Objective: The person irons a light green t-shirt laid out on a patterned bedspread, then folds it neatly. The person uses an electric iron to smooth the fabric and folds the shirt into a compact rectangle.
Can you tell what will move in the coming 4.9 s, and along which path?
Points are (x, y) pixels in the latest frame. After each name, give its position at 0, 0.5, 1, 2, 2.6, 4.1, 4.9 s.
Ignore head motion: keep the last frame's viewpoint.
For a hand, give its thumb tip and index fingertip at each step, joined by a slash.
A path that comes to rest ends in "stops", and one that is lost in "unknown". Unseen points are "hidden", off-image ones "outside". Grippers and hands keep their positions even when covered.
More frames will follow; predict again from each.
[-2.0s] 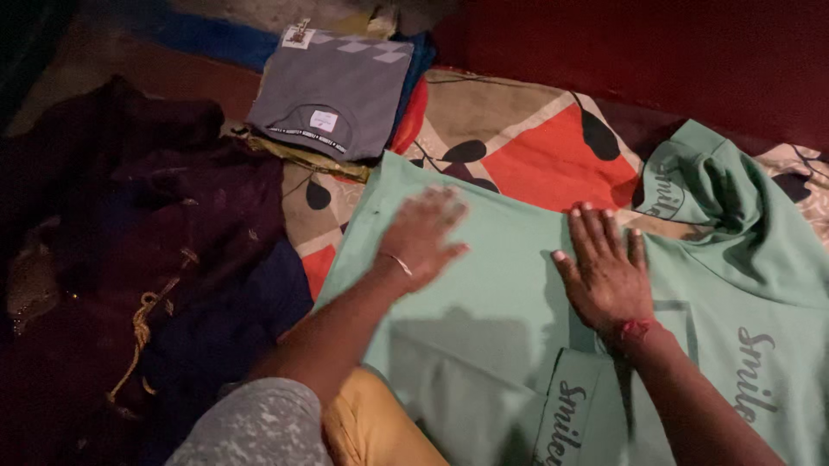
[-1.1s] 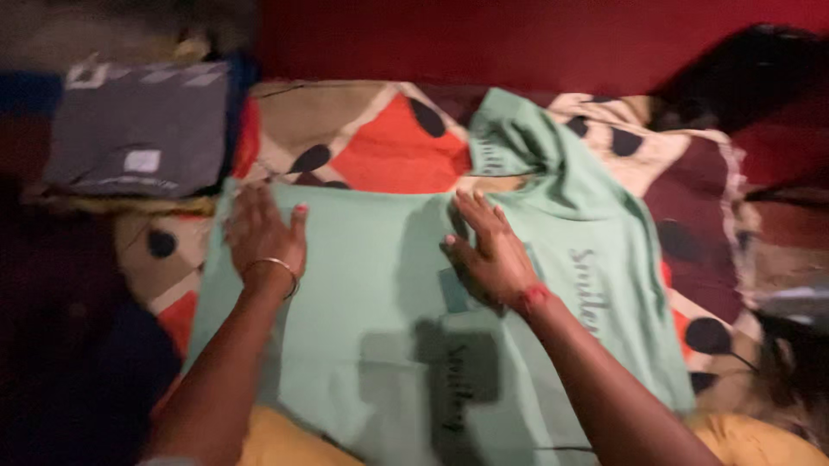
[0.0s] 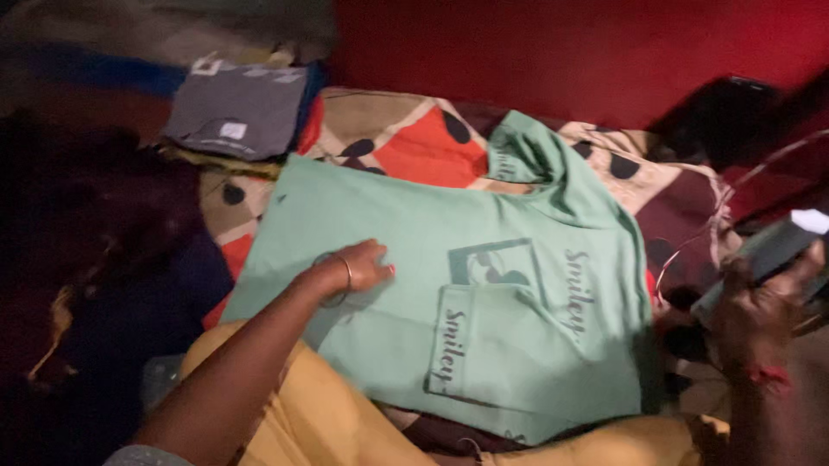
electric iron with light blue handle: (764, 269) (416, 239) (275, 187) (333, 239) (218, 196) (200, 228) (218, 228)
left hand: (394, 269)/(382, 253) (283, 175)/(260, 160) (219, 163)/(204, 149) (217, 177)/(235, 177) (159, 196)/(160, 192) (154, 207)/(143, 198) (128, 220)/(122, 221)
right hand: (733, 252)/(752, 244) (438, 234)/(451, 220) (310, 191)/(335, 178) (371, 243)/(389, 233) (248, 190)/(274, 177) (239, 211)/(276, 201) (243, 215)/(278, 210)

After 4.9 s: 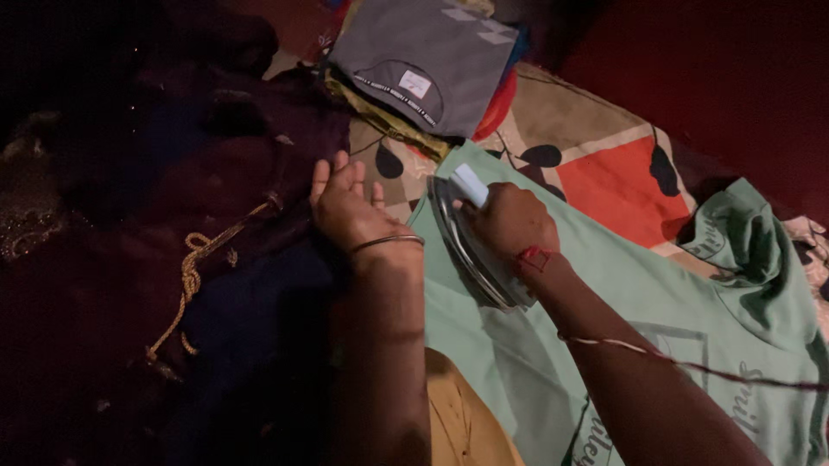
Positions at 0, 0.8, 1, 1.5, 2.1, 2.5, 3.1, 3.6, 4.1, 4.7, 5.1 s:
electric iron with light blue handle: (482, 239) (509, 288) (487, 283) (450, 248) (535, 316) (492, 280) (683, 308) (776, 363) (810, 392) (761, 336) (789, 389)
left hand: (345, 171)/(323, 161) (361, 175)/(346, 163) (356, 170)/(337, 161) (350, 167)/(337, 157) (349, 170)/(335, 156) (377, 160)/(359, 149) (555, 252)/(542, 204) (553, 258)/(546, 200) (554, 248)/(537, 202) (556, 242)/(535, 206) (562, 227)/(536, 195)
right hand: (457, 206)/(488, 210) (488, 269)/(510, 266) (460, 266)/(483, 261) (421, 227)/(444, 220) (507, 315)/(509, 281) (454, 272)/(466, 252) (667, 273)/(689, 280) (766, 331)/(786, 340) (805, 367)/(821, 367) (753, 300)/(769, 313) (785, 366)/(790, 363)

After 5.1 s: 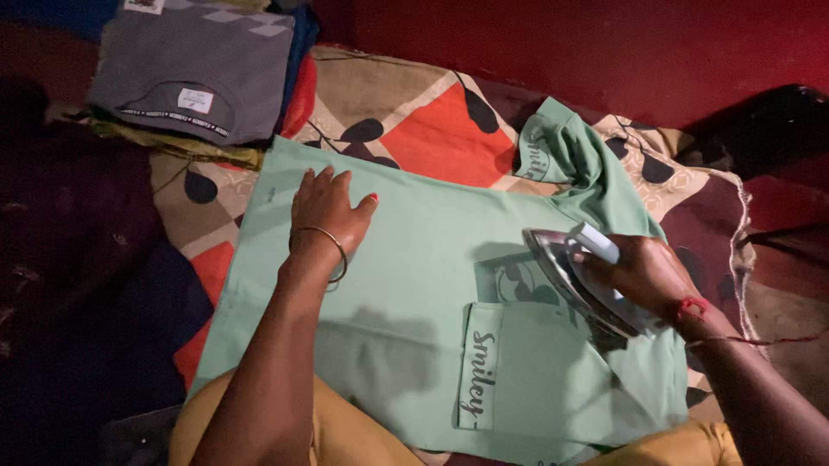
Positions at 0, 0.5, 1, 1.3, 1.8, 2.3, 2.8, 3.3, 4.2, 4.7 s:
electric iron with light blue handle: (591, 278) (520, 220) (530, 268) (458, 212) (507, 241) (664, 269) (664, 260) (634, 313) (792, 324) outside
left hand: (374, 199)/(345, 174) (371, 201)/(342, 178) (357, 192)/(328, 168) (345, 189)/(309, 151) (399, 248)/(382, 188) (396, 252)/(386, 184) (396, 251)/(386, 182) (395, 245)/(384, 183) (452, 247)/(465, 224) (533, 251)/(527, 212)
right hand: (580, 260)/(590, 256) (502, 195)/(527, 201) (521, 251)/(536, 243) (438, 190)/(472, 187) (496, 216)/(520, 214) (652, 263)/(671, 252) (651, 263)/(684, 244) (620, 308)/(646, 297) (821, 303)/(822, 317) (781, 301)/outside

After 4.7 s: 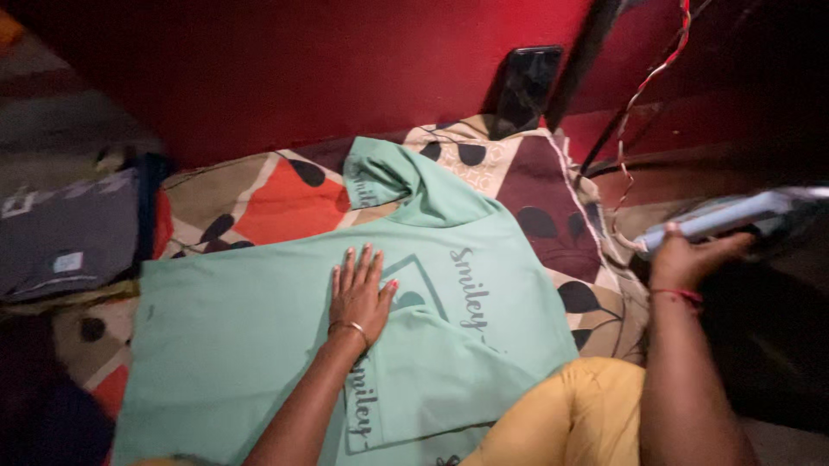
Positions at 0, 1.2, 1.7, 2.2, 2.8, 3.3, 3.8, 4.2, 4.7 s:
light green t-shirt: (343, 337) (343, 337) (380, 327) (377, 353) (380, 364) (383, 370) (365, 367) (355, 359) (343, 357)
electric iron with light blue handle: (732, 225) (665, 272) stops
left hand: (396, 284)/(379, 251) (306, 266)/(280, 237) (199, 268)/(210, 243) (171, 337)/(184, 317) (195, 385)/(201, 365) (222, 383)/(238, 372) (285, 385)/(318, 365) (370, 308)/(358, 304) (441, 255)/(434, 246)
right hand: (675, 225)/(751, 227) (538, 231)/(553, 221) (501, 206)/(511, 195) (527, 273)/(526, 268) (500, 333)/(508, 317) (499, 330)/(499, 314) (490, 323)/(477, 310) (520, 365)/(493, 329) (531, 298)/(535, 299)

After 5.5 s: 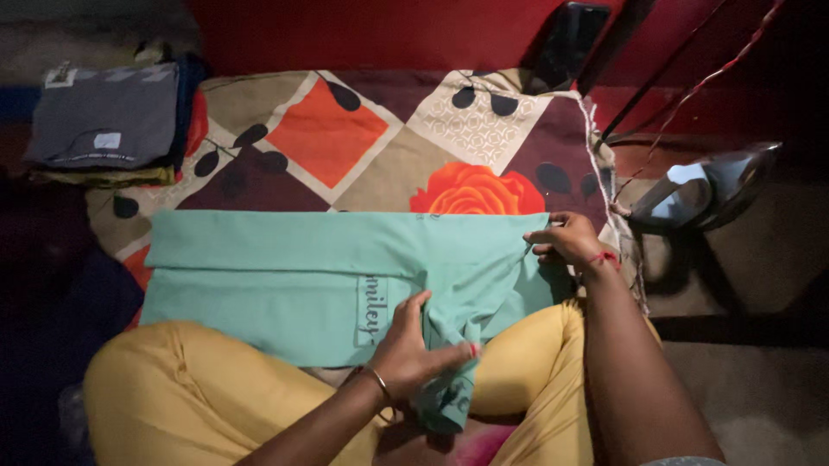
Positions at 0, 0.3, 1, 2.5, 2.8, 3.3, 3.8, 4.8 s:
left hand: (469, 356)/(423, 291) (454, 388)/(406, 309) (388, 356)/(360, 362) (462, 387)/(467, 367) (348, 266)/(355, 259) (364, 251)/(348, 265) (350, 255)/(336, 264) (375, 270)/(370, 244)
right hand: (530, 235)/(541, 227) (529, 249)/(531, 216) (524, 254)/(520, 234) (518, 275)/(513, 260) (512, 251)/(516, 249) (505, 250)/(514, 246) (498, 239)/(515, 239) (574, 211)/(572, 203)

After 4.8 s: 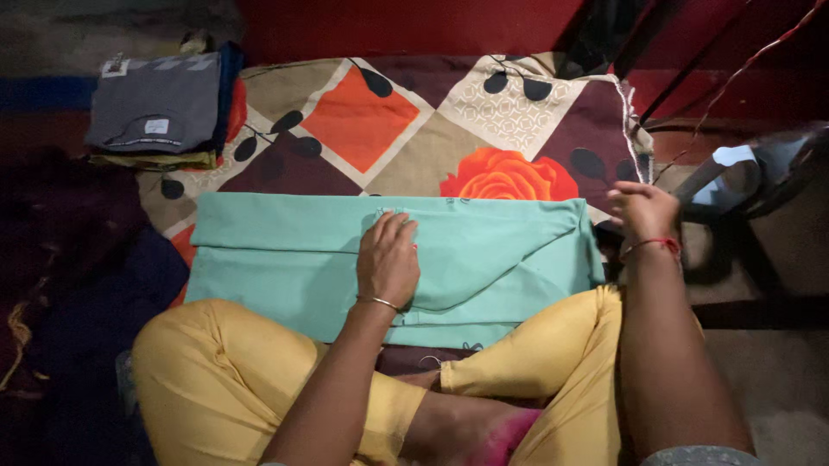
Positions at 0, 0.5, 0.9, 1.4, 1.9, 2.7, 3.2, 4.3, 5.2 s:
light green t-shirt: (395, 269) (399, 267) (395, 275) (392, 279) (411, 275) (404, 269) stops
electric iron with light blue handle: (749, 176) (749, 176) (749, 176) (749, 176) (749, 176) (749, 176) (749, 176) (732, 201) (368, 284)
left hand: (410, 245)/(406, 220) (395, 232)/(371, 219) (403, 239)/(399, 240) (416, 257)/(410, 260) (413, 285)/(399, 267) (413, 297)/(390, 276) (473, 301)/(485, 264) (404, 233)/(403, 219) (400, 231)/(392, 240)
right hand: (618, 194)/(617, 186) (540, 228)/(541, 214) (554, 242)/(553, 240) (552, 255)/(553, 254) (549, 253)/(563, 251) (539, 237)/(554, 233) (504, 284)/(499, 238) (702, 178)/(730, 186) (421, 232)/(411, 235)

